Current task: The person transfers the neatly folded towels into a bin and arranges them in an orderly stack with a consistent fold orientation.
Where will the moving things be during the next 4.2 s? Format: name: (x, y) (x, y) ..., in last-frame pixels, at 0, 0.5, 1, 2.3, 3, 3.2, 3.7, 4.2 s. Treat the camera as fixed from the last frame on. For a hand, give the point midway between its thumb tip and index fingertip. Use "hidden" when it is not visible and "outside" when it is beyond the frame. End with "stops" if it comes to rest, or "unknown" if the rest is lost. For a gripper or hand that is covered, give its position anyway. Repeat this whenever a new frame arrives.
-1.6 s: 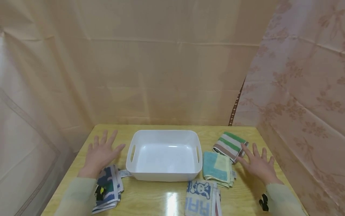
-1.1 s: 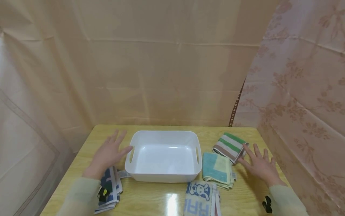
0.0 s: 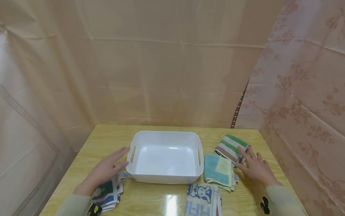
right hand: (237, 155) (237, 155) (234, 156) (231, 159) (234, 159) (236, 159) (235, 159) (234, 162)

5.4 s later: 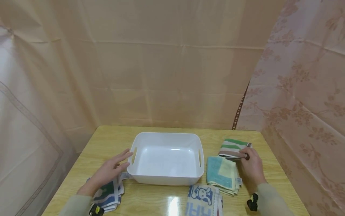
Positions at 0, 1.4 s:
green, white and brown striped towel: (234, 149) (219, 136)
left hand: (133, 157) (156, 148)
right hand: (243, 155) (230, 141)

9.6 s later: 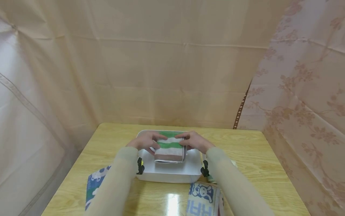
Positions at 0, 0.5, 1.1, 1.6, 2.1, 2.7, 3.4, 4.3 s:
green, white and brown striped towel: (170, 147) (169, 147) (167, 153) (168, 158) (168, 159) stops
left hand: (164, 144) (163, 143) (162, 149) (164, 152) (165, 153) (164, 154) (163, 155) (162, 150)
right hand: (177, 140) (176, 141) (174, 147) (173, 152) (174, 154) (176, 155) (178, 156) (181, 155)

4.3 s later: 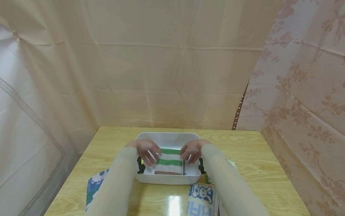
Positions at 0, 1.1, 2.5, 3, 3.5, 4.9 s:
left hand: (162, 152) (146, 143) (134, 152) stops
right hand: (180, 156) (195, 147) (227, 155) (230, 160) (231, 164) (234, 171)

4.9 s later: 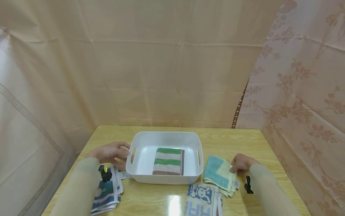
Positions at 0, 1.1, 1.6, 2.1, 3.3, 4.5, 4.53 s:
teal and pale yellow towel: (220, 174) (220, 174) (220, 175) (223, 173) (229, 159) (223, 140) (223, 140)
left hand: (133, 152) (133, 151) (133, 153) (133, 153) (133, 146) (147, 131) unknown
right hand: (233, 171) (233, 171) (234, 172) (234, 169) (237, 152) (235, 135) unknown

